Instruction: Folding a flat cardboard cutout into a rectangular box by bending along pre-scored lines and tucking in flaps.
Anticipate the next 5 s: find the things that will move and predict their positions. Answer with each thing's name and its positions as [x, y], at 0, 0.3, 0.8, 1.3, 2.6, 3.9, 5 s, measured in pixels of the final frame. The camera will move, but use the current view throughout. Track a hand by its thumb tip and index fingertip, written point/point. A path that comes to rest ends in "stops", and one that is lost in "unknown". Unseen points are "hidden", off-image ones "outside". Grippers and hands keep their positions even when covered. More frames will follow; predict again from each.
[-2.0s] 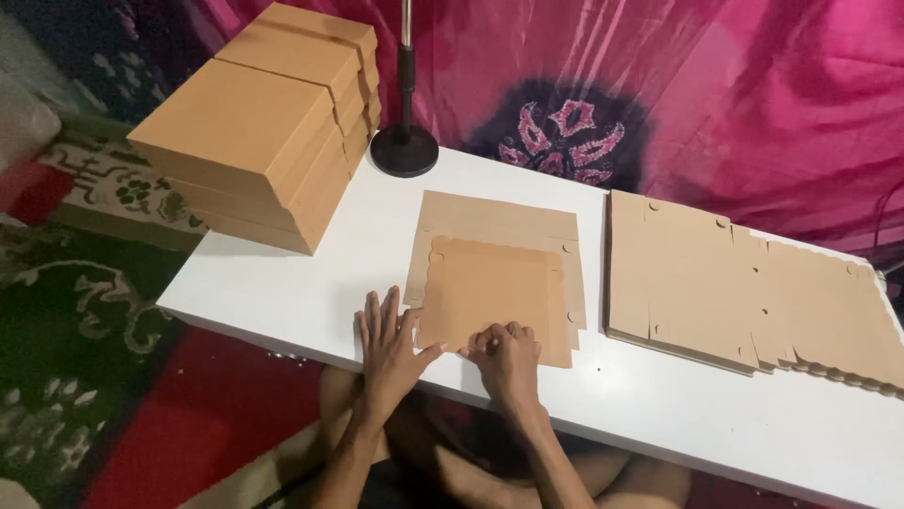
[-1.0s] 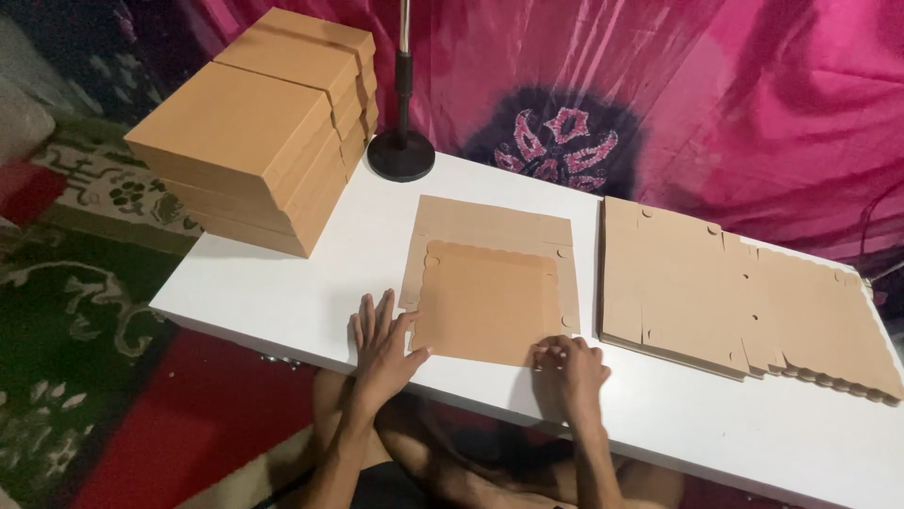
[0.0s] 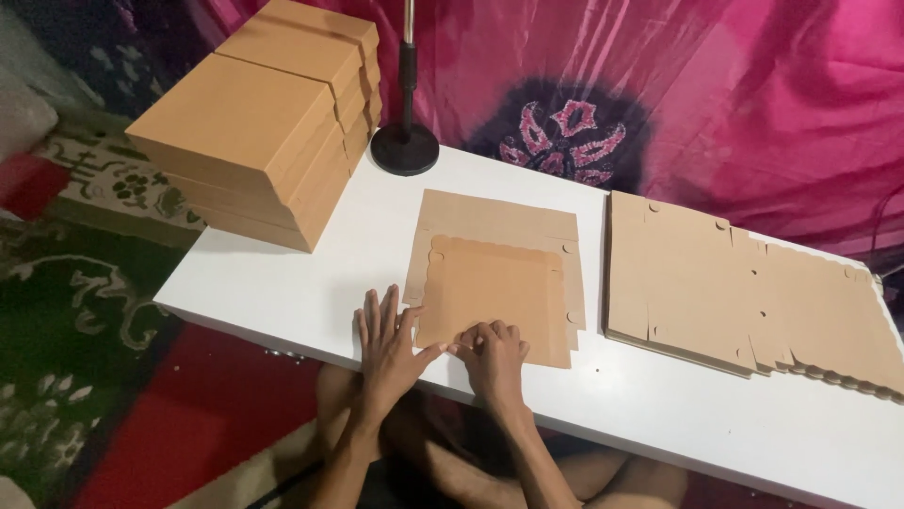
left hand: [439, 345]/[423, 310] [443, 347]/[422, 313] [442, 350]/[421, 313] [444, 350]/[419, 309] [547, 360]/[527, 316] [544, 366]/[529, 316] [438, 350]/[403, 291]
right hand: [450, 351]/[464, 348] [477, 355]/[492, 346] [556, 367]/[570, 355] [450, 348]/[465, 347] [548, 369]/[567, 370] stops

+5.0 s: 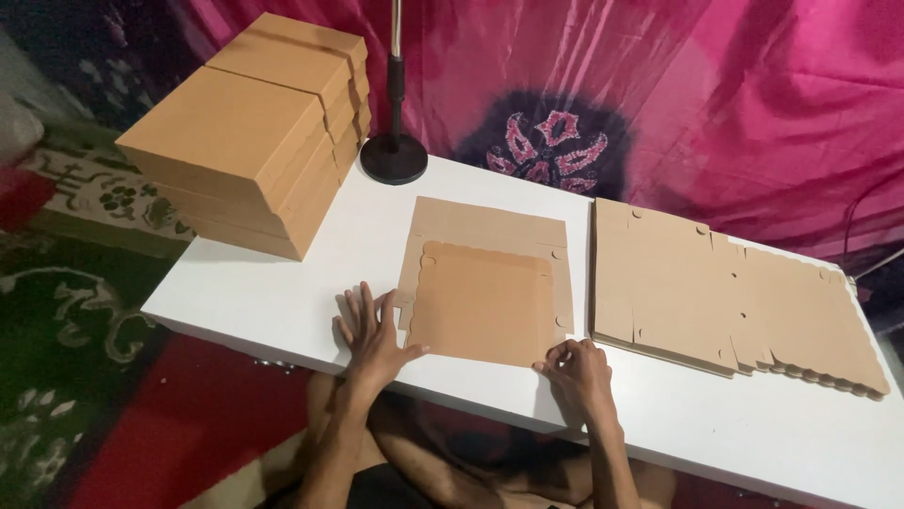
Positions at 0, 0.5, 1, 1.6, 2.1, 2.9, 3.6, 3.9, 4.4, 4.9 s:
left hand: [426, 350]/[391, 292] [428, 349]/[393, 297] [428, 347]/[394, 298] [428, 347]/[396, 296] [429, 346]/[398, 299] [428, 347]/[398, 301] [529, 362]/[508, 313] [533, 360]/[507, 308] [455, 345]/[424, 292] [490, 350]/[479, 297]
right hand: [534, 372]/[550, 371] [428, 350]/[441, 342] [474, 357]/[481, 356] [533, 355]/[529, 353] [436, 347]/[451, 342] [532, 359]/[556, 354] [529, 366]/[553, 359] stops

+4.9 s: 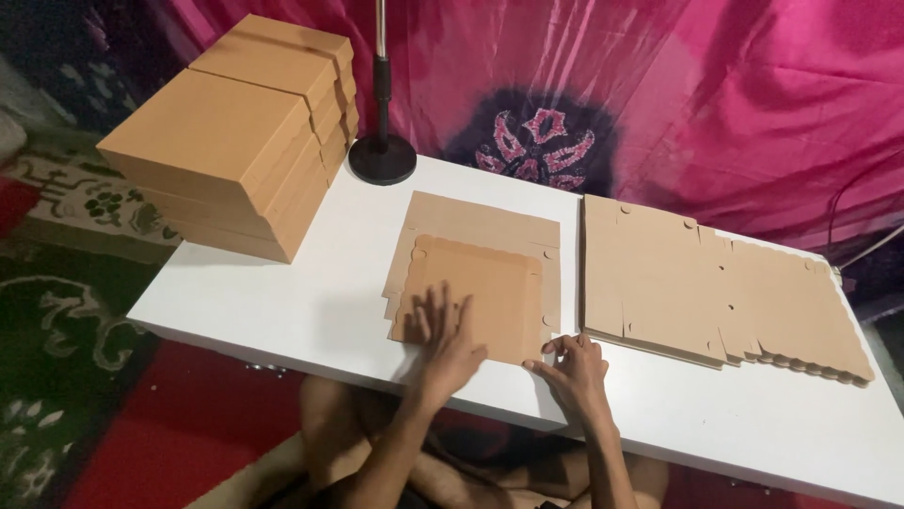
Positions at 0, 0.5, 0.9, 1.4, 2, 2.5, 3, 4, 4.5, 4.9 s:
left hand: [481, 349]/[467, 296] [500, 351]/[478, 300] [415, 337]/[377, 288] [518, 358]/[496, 305] [461, 348]/[431, 296] [416, 329]/[388, 283] [521, 362]/[496, 308] [477, 340]/[456, 292] [520, 359]/[498, 307] [464, 352]/[436, 300]
right hand: [523, 369]/[544, 360] [522, 367]/[545, 358] [523, 367]/[544, 358] [523, 365]/[545, 358] [524, 363]/[546, 358] [522, 365]/[551, 328] stops

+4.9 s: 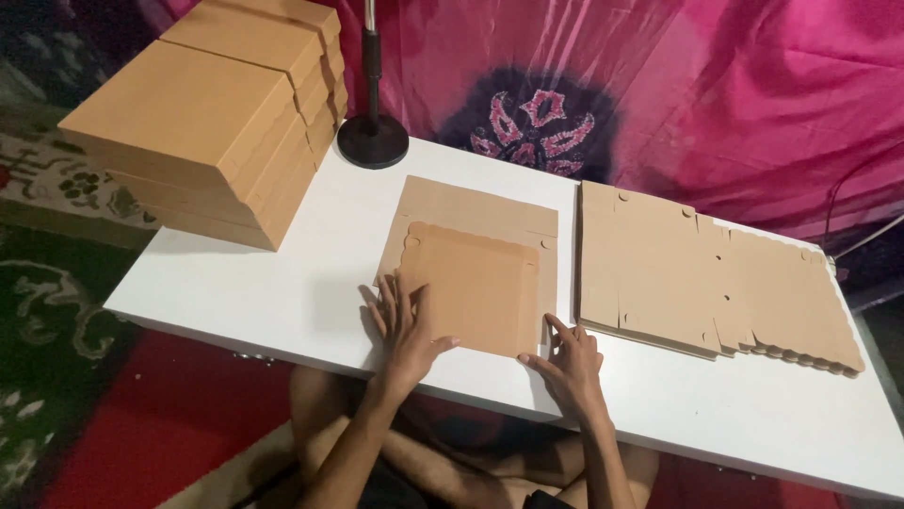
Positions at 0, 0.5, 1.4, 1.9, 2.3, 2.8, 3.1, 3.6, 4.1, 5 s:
left hand: [457, 343]/[430, 290] [416, 330]/[395, 277] [447, 339]/[422, 287] [392, 330]/[383, 289] [392, 326]/[386, 294] [392, 327]/[395, 300] [403, 325]/[397, 301] [403, 326]/[395, 300] [445, 337]/[434, 304] [439, 335]/[411, 286]
right hand: [512, 361]/[547, 320] [513, 361]/[545, 319] [512, 359]/[545, 320] [511, 354]/[539, 319] [402, 331]/[415, 326] [398, 333]/[415, 329] [416, 335]/[427, 331] [472, 344]/[488, 334] [512, 359]/[542, 323] [511, 360]/[542, 325]

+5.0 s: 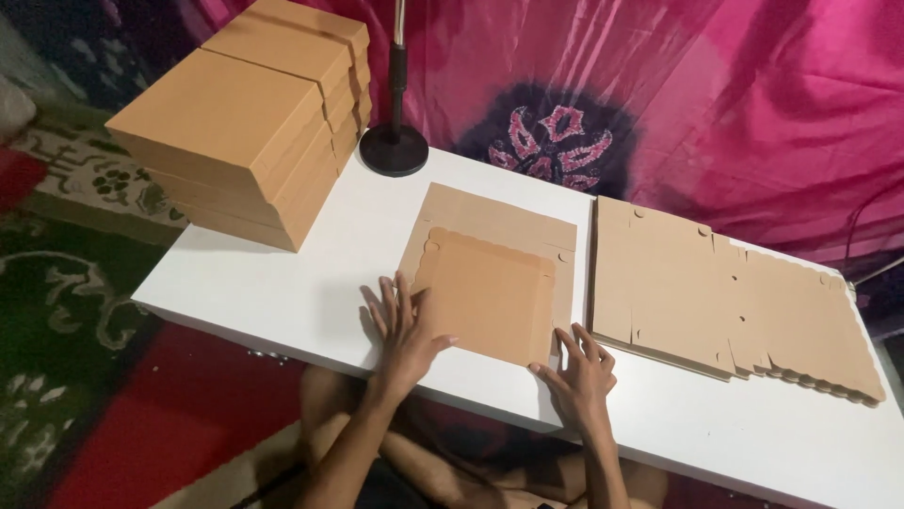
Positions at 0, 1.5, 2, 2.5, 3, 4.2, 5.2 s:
left hand: [455, 341]/[429, 292] [405, 337]/[410, 306] [403, 333]/[411, 309] [411, 329]/[414, 311] [417, 327]/[423, 306] [428, 335]/[409, 287] [408, 333]/[385, 286]
right hand: [526, 368]/[556, 334] [524, 375]/[550, 337] [414, 342]/[427, 335] [434, 345]/[447, 339] [532, 365]/[553, 365] stops

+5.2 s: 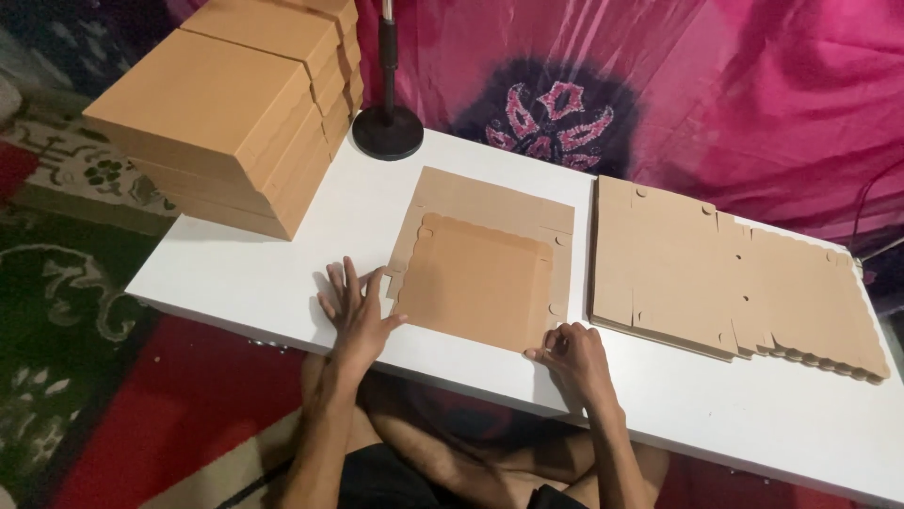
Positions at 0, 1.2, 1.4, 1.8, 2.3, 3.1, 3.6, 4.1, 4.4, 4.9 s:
left hand: [405, 320]/[381, 272] [489, 335]/[463, 279] [432, 325]/[399, 267] [472, 327]/[444, 267] [492, 336]/[467, 277] [525, 341]/[509, 286] [436, 321]/[407, 267] [396, 309]/[402, 288] stops
right hand: [523, 354]/[545, 352] [526, 353]/[545, 349] [524, 353]/[545, 350] [523, 351]/[544, 349] [525, 352]/[546, 350] [522, 352]/[543, 351] [522, 351]/[542, 350] [460, 329]/[469, 330] [413, 318]/[426, 314] [502, 341]/[528, 335]

